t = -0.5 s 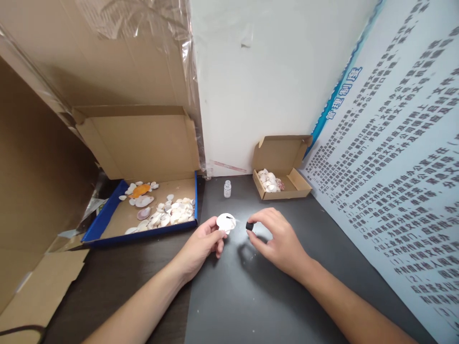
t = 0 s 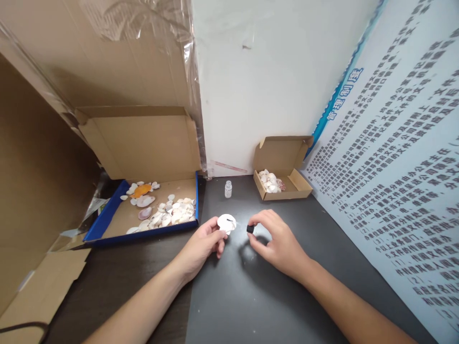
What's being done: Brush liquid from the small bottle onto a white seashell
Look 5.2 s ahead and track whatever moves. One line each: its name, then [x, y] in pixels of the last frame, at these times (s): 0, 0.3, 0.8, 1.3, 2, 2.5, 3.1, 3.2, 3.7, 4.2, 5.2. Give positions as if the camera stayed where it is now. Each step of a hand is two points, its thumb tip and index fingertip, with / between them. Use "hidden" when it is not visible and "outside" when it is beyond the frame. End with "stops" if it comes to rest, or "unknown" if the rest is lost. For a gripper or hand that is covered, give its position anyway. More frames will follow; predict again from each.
white seashell: [227, 224] [226, 225] [226, 225] [227, 228] [231, 232] stops

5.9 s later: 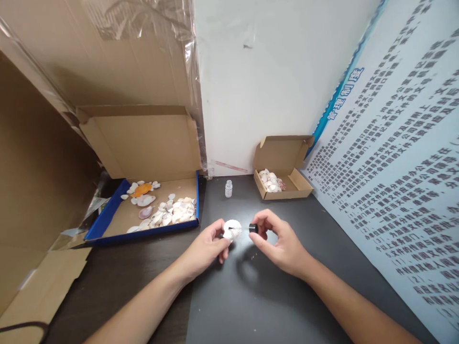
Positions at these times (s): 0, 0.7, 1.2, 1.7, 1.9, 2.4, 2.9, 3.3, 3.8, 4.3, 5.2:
left hand: [235, 240]/[230, 238] [231, 242]/[230, 235] [229, 236]/[230, 232] [234, 236]/[235, 235] [234, 237]/[234, 235] [232, 240]/[233, 235] [234, 239]/[234, 236] [234, 237]/[233, 233] [233, 235]/[231, 233] [234, 235]/[232, 232] [231, 232]/[230, 229]

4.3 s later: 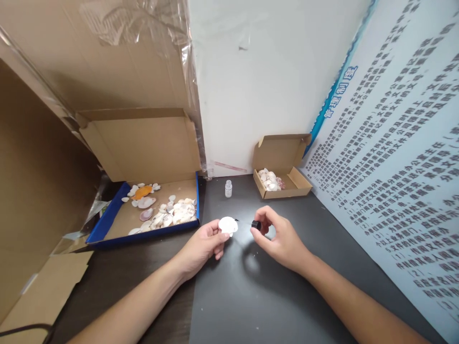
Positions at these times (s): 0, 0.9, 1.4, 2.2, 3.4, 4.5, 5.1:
left hand: [234, 233]/[232, 231] [232, 231]/[231, 228] [232, 234]/[230, 230] [234, 235]/[227, 240] [234, 238]/[231, 237] stops

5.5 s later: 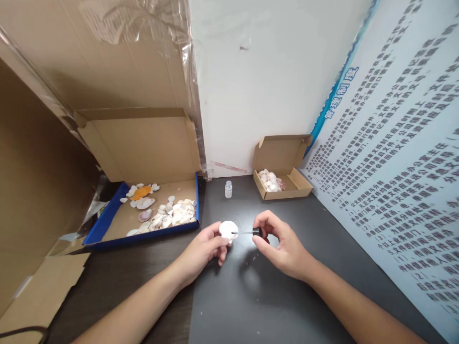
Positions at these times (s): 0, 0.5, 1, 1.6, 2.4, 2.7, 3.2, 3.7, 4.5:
black bottle cap with brush: [256, 232] [252, 230] [253, 224] [250, 228] [248, 228] [249, 226] [250, 230] [253, 226] [252, 225]
right hand: [254, 239]/[255, 233] [251, 237]/[254, 232] [255, 229]/[254, 226] [253, 231]/[253, 229] [251, 232]/[248, 229] [255, 230]/[249, 227] stops

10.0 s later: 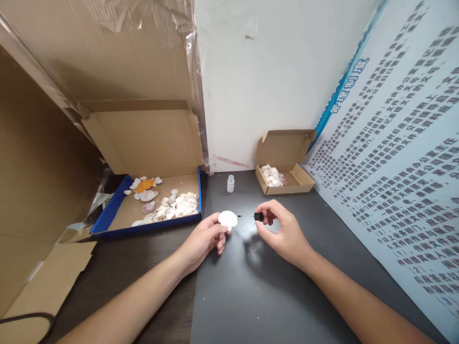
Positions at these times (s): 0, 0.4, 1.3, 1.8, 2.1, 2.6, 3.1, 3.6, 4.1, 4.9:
black bottle cap with brush: [258, 217] [258, 220] [257, 224] [258, 220] [257, 220] [258, 216] [257, 215] [253, 226] [257, 221] [257, 217]

